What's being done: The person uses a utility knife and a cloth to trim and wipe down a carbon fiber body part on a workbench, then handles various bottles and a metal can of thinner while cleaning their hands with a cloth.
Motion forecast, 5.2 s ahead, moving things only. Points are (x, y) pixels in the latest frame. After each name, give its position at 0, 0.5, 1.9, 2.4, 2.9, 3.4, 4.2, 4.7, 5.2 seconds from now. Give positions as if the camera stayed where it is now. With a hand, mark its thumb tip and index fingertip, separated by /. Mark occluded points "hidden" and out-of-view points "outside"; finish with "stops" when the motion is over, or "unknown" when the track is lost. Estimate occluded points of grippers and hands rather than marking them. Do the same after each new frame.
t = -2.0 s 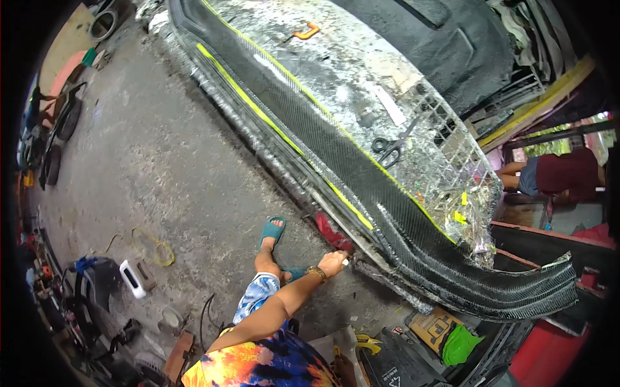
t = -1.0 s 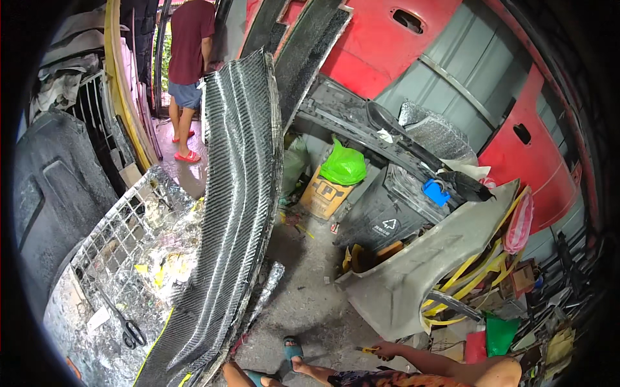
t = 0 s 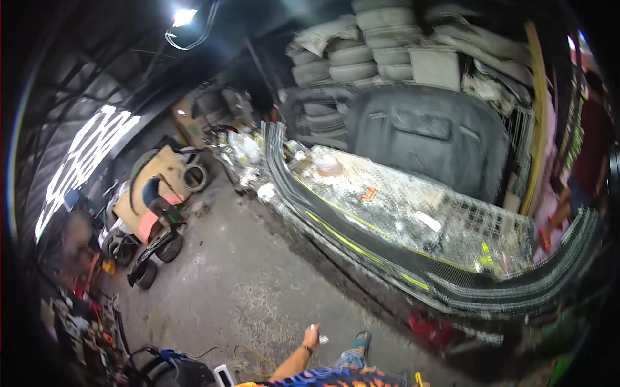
yellow utility knife: (418, 378) (349, 304) (266, 187) (273, 195) (240, 234) (198, 281) (190, 332) (206, 336) (220, 283)
small white wiping cloth: (322, 339) (330, 307) (266, 202) (272, 207) (251, 234) (215, 280) (207, 324) (219, 326) (217, 288)
left hand: (319, 324)/(320, 330) (324, 293)/(331, 301) (257, 214)/(262, 214) (272, 207)/(273, 207) (261, 227)/(260, 232) (216, 279)/(221, 285) (209, 330)/(213, 326) (224, 324)/(230, 330) (212, 285)/(221, 279)
right hand: (413, 384)/(417, 382) (349, 314)/(356, 299) (264, 201)/(267, 201) (269, 206)/(278, 203) (247, 234)/(251, 238) (206, 280)/(216, 283) (200, 329)/(202, 330) (215, 329)/(221, 341) (224, 285)/(229, 286)

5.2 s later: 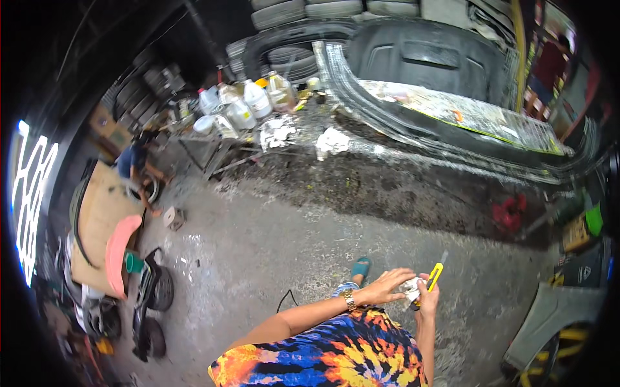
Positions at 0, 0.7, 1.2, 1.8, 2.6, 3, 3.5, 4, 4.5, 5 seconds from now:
yellow utility knife: (435, 276) (345, 192) (361, 143) stops
small white wiping cloth: (413, 291) (272, 214) (251, 205) (264, 181) (240, 163) (225, 168) (216, 170) (214, 140) (250, 129) (259, 138)
larger crumpled white rag: (332, 142) (332, 142) (332, 142) (331, 145) (344, 133) (350, 135) stops
metal lacquer thinner can: (225, 126) (225, 126) (225, 126) (225, 126) (225, 126) (225, 126) (225, 122) (229, 122) (252, 125) (253, 126)
left hand: (406, 294)/(414, 275) (271, 211)/(275, 210) (248, 205)/(253, 206) (262, 180)/(266, 181) (238, 165)/(241, 165) (223, 167)/(226, 169) (215, 171)/(216, 174) (212, 142)/(214, 143) (245, 134)/(249, 138) (252, 144)/(258, 146)
right hand: (420, 280)/(422, 276) (347, 202)/(353, 199) (365, 154)/(370, 149) (342, 147)/(340, 144) (343, 137)/(344, 127) (233, 124)/(234, 111) (229, 127)/(226, 110) (231, 117)/(232, 109) (244, 119)/(256, 120) (247, 124)/(263, 124)

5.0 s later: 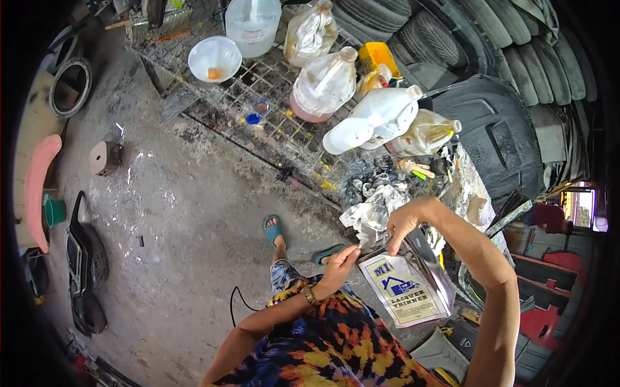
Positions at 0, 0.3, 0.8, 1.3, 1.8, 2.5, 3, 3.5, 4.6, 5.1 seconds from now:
small white wiping cloth: (367, 237) (365, 245) (385, 250) (378, 229) (367, 201) (256, 195) (286, 215) (373, 229) (418, 220) (421, 211)
metal lacquer thinner can: (407, 282) (405, 287) (412, 299) (409, 275) (395, 247) (279, 123) (445, 199) (440, 201) (439, 195) (439, 195)
left hand: (358, 252)/(360, 250) (355, 258)/(361, 258) (377, 259)/(376, 262) (389, 258)/(390, 263) (357, 208)/(360, 208) (250, 191)/(252, 192) (284, 214)/(286, 208) (359, 213)/(368, 216) (417, 234)/(406, 212) (422, 249)/(439, 223)
right hand: (394, 256)/(400, 244) (388, 254)/(394, 250) (409, 261)/(406, 260) (410, 252)/(410, 253) (415, 242)/(412, 215) (298, 159)/(316, 109) (455, 226)/(480, 207) (445, 208)/(465, 206) (421, 224)/(413, 221) (425, 203)/(411, 191)

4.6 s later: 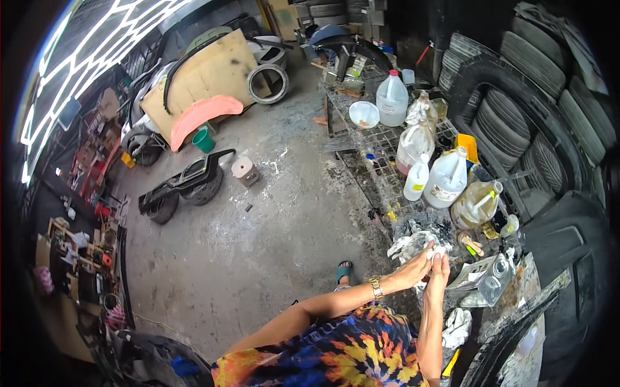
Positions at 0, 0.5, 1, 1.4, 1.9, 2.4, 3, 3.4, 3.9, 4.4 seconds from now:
small white wiping cloth: (438, 252) (444, 245) (432, 240) (437, 250) (463, 260) (484, 271) (495, 299) (483, 313) (425, 361) (419, 334)
left hand: (432, 263)/(432, 241) (430, 282)/(452, 252) (420, 258)/(434, 251) (410, 244)/(435, 257) (433, 255)/(441, 247) (445, 262)/(450, 253) (451, 279)/(460, 272) (462, 298)/(483, 296) (464, 278)/(482, 270) (422, 312)/(429, 314)
right hand: (439, 255)/(435, 252) (452, 244)/(448, 238) (444, 233)/(434, 230) (444, 238)/(434, 239) (481, 257)/(468, 241) (501, 270)/(492, 251) (508, 302)/(504, 288) (495, 326)/(497, 308) (433, 362)/(436, 359) (423, 333)/(425, 331)

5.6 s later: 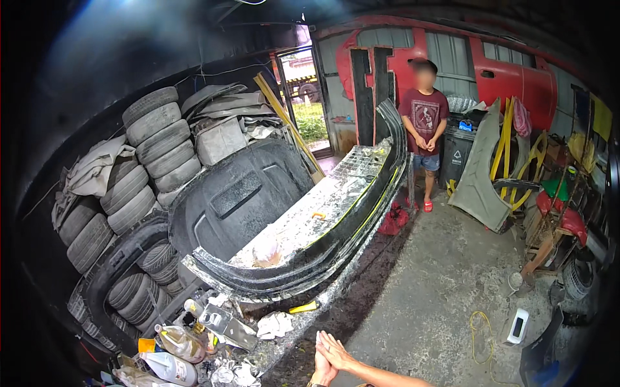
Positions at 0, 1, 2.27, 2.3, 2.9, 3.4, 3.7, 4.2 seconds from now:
small white wiping cloth: hidden (330, 332) (321, 334) (326, 330) (323, 310) (293, 309) (310, 323) (325, 325)
left hand: (312, 341)/(326, 332) (333, 345)/(322, 322) (336, 367)/(340, 352) (340, 364)/(343, 349) (305, 323)/(326, 317) (296, 312)/(301, 306) (308, 322)/(315, 314) (320, 324)/(323, 319)
right hand: (317, 347)/(323, 334) (330, 323)/(328, 322) (319, 338)/(328, 343) (324, 331)/(331, 337) (323, 315)/(322, 310) (323, 316)/(305, 318) (336, 298)/(311, 294) (321, 324)/(313, 323)

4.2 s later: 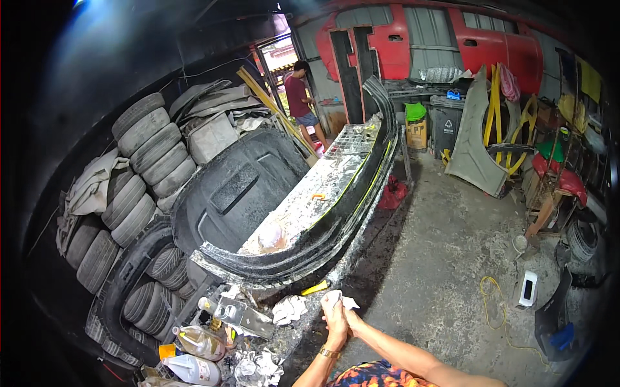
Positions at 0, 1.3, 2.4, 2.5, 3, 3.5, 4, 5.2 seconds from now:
small white wiping cloth: (339, 301) (349, 363) (364, 338) (336, 333) (365, 367) (357, 353) (351, 325) (344, 314)
left hand: (335, 300)/(337, 295) (357, 342)/(363, 344) (368, 346)/(369, 343) (348, 338)/(347, 334) (374, 369)/(377, 366) (369, 358)/(366, 350) (333, 321)/(347, 314) (334, 301)/(345, 305)
right hand: (336, 301)/(328, 301) (370, 353)/(343, 332) (394, 343)/(378, 332) (387, 333)/(371, 313) (394, 385)/(353, 369) (380, 358)/(356, 331) (354, 339)/(332, 309) (364, 335)/(347, 322)

